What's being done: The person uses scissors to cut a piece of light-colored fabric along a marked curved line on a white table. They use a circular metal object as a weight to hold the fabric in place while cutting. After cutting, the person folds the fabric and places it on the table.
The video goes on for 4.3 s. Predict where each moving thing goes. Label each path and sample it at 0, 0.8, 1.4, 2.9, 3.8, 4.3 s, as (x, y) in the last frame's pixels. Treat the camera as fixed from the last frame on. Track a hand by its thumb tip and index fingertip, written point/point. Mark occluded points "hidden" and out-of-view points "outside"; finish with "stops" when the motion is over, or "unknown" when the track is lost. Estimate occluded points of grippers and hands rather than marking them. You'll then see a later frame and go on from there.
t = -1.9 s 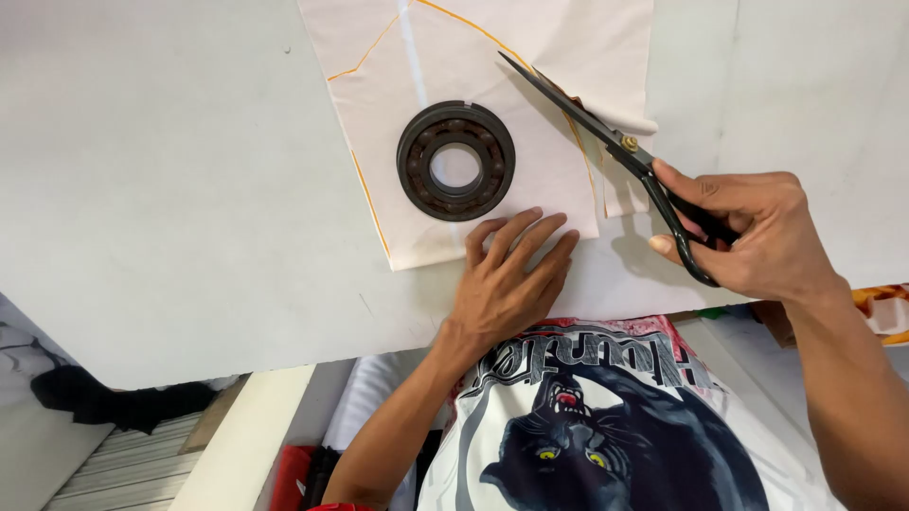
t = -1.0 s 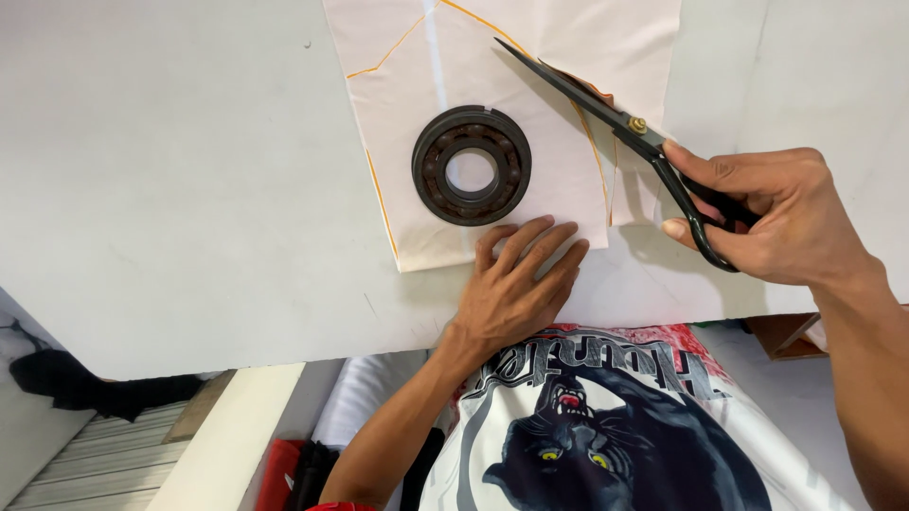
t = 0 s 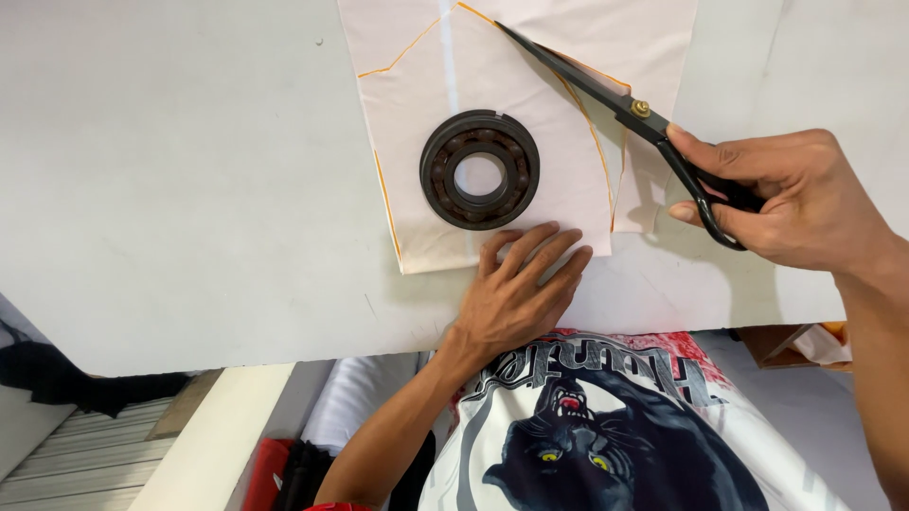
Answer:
black tailor's scissors: (641, 114) (627, 91) (609, 81) (622, 47) outside outside
orange-edged pale fabric template: (489, 150) (484, 151) (482, 154) (474, 166) stops
pale pink fabric with white stripe: (604, 60) (603, 49) (600, 47) outside stops
left hand: (575, 266)/(587, 253) (571, 266)/(583, 252) (570, 267)/(580, 253) (533, 308)/(528, 298) (254, 165)/(240, 205) (267, 165)/(252, 203)
right hand: (679, 211)/(669, 136) (675, 186)/(664, 110) (668, 176)/(644, 101) (698, 131)/(662, 56) outside outside

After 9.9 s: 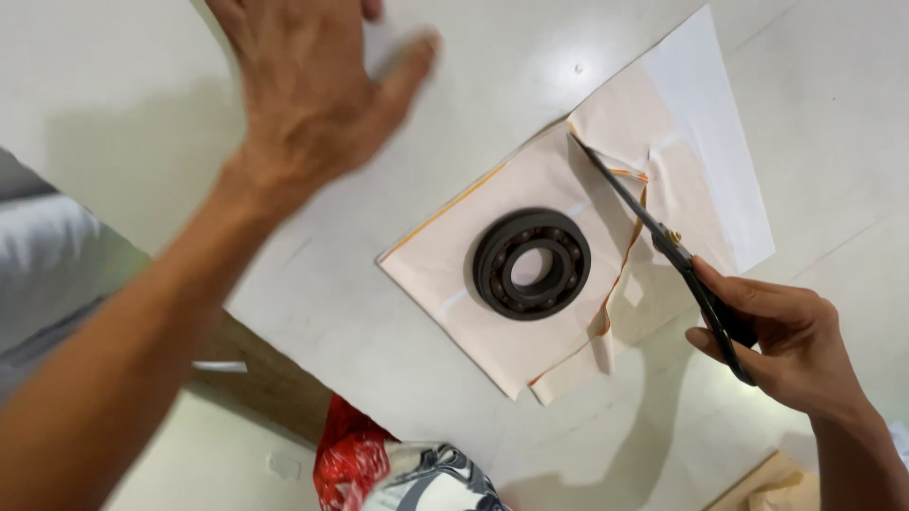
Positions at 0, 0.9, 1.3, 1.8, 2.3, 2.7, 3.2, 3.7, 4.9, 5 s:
black tailor's scissors: (669, 244) (652, 235) (650, 233) (655, 232) (654, 230) (652, 227) (715, 231) (705, 383) outside (645, 499)
pale pink and white fabric offcut: hidden hidden hidden hidden hidden hidden (724, 220) (722, 383) (310, 363) (224, 340)
left hand: (456, 66)/(393, 35) (556, 122)/(511, 97) (551, 125)/(510, 95) (553, 125)/(509, 95) (554, 125)/(509, 93) (556, 123)/(509, 93) (573, 103)/(516, 103) (572, 83)/(520, 94) (281, 397)/(298, 386) (259, 402)/(268, 375)
right hand: (693, 338)/(695, 265) (657, 321)/(671, 254) (658, 320)/(669, 253) (663, 321)/(673, 256) (664, 316)/(674, 255) (661, 314)/(671, 252) (709, 319)/(721, 261) (647, 420)/(702, 408) outside outside

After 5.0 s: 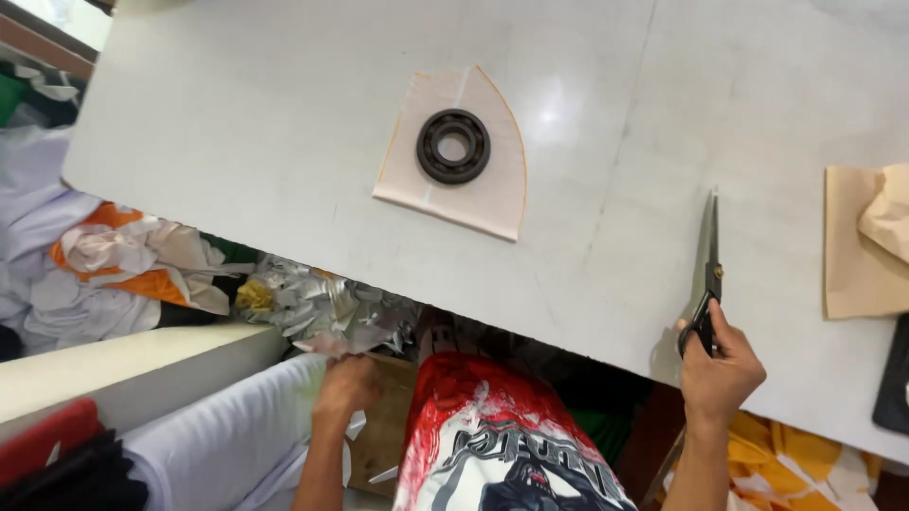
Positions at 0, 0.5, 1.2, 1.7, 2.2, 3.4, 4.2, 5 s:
black tailor's scissors: (714, 274) (673, 235) stops
round metal bearing weight: (453, 146) (453, 146) (452, 142) (557, 118) (590, 119) stops
orange-edged pale fabric template: (454, 156) (454, 156) (454, 156) (454, 156) (454, 156) (460, 196) (457, 182) (764, 265)
pale pink fabric with white stripe: hidden hidden hidden hidden hidden hidden (449, 280) (474, 227)
left hand: (388, 379)/(389, 366) (352, 248)/(353, 234) (364, 161)/(355, 171) (367, 167)/(358, 175) (372, 169)/(361, 178) (411, 241)/(415, 226) (425, 254)/(427, 228) unknown
right hand: (688, 321)/(718, 303) (653, 278)/(675, 253) (405, 161)/(459, 105) (508, 128)/(576, 85) (546, 135)/(605, 84) (484, 274)/(492, 260) (488, 266)/(488, 266) outside

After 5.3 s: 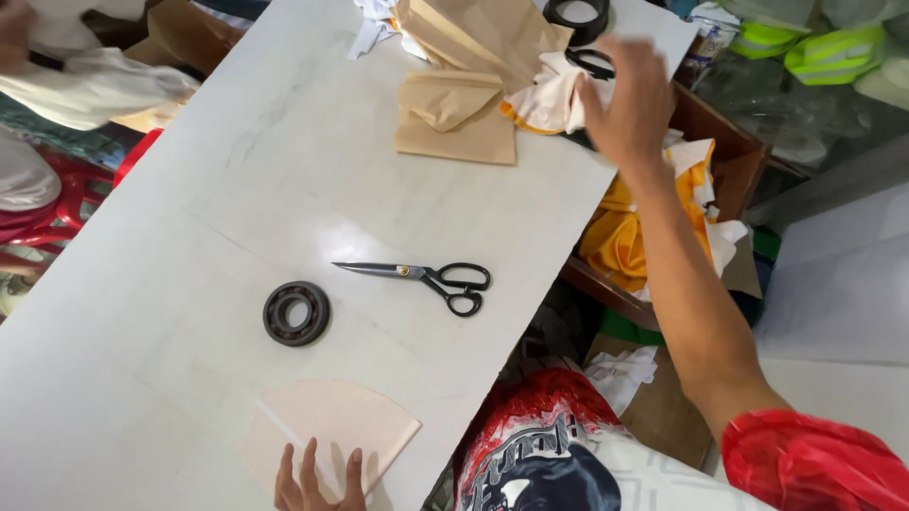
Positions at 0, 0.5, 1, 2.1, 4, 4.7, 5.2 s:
black tailor's scissors: (408, 270) (414, 254) (449, 138) stops
pale pink fabric with white stripe: (330, 437) (400, 402) (412, 249) (391, 229) (314, 310) stops
yellow fabric with white stripe and pale back: (682, 252) (682, 252) (682, 252) (689, 242) (258, 476) (270, 461) outside
left hand: (356, 450)/(313, 443) (435, 398)/(397, 375) (453, 247)/(417, 230) (437, 205)/(412, 190) outside outside outside
right hand: (567, 91)/(591, 59) (459, 267)/(441, 253) (484, 170)/(474, 157) (716, 221)/(741, 213) (157, 346)/(141, 332) (290, 398)/(275, 396) outside

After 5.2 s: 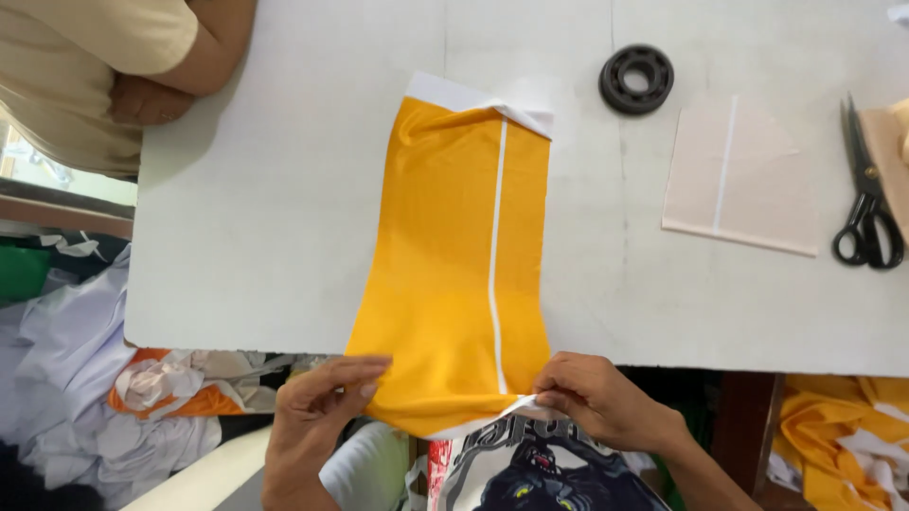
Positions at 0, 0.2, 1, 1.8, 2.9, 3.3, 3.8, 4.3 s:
yellow fabric with white stripe and pale back: (457, 263) (470, 281) (476, 224) (428, 192) (547, 222) (622, 228) (674, 178) (707, 187)
left hand: (372, 385)/(382, 373) (386, 445)/(393, 375) (440, 150)/(423, 144) (520, 288)/(549, 253) (517, 182)/(519, 152) (544, 188)/(535, 175) (591, 117)/(596, 79) (593, 112)/(550, 127)
right hand: (540, 394)/(542, 402) (564, 357)/(563, 367) (520, 155)/(530, 147) (518, 88)/(502, 88) (598, 239)/(613, 198) (689, 210)/(711, 212) (801, 160)/(815, 164) (879, 143)/(870, 157)

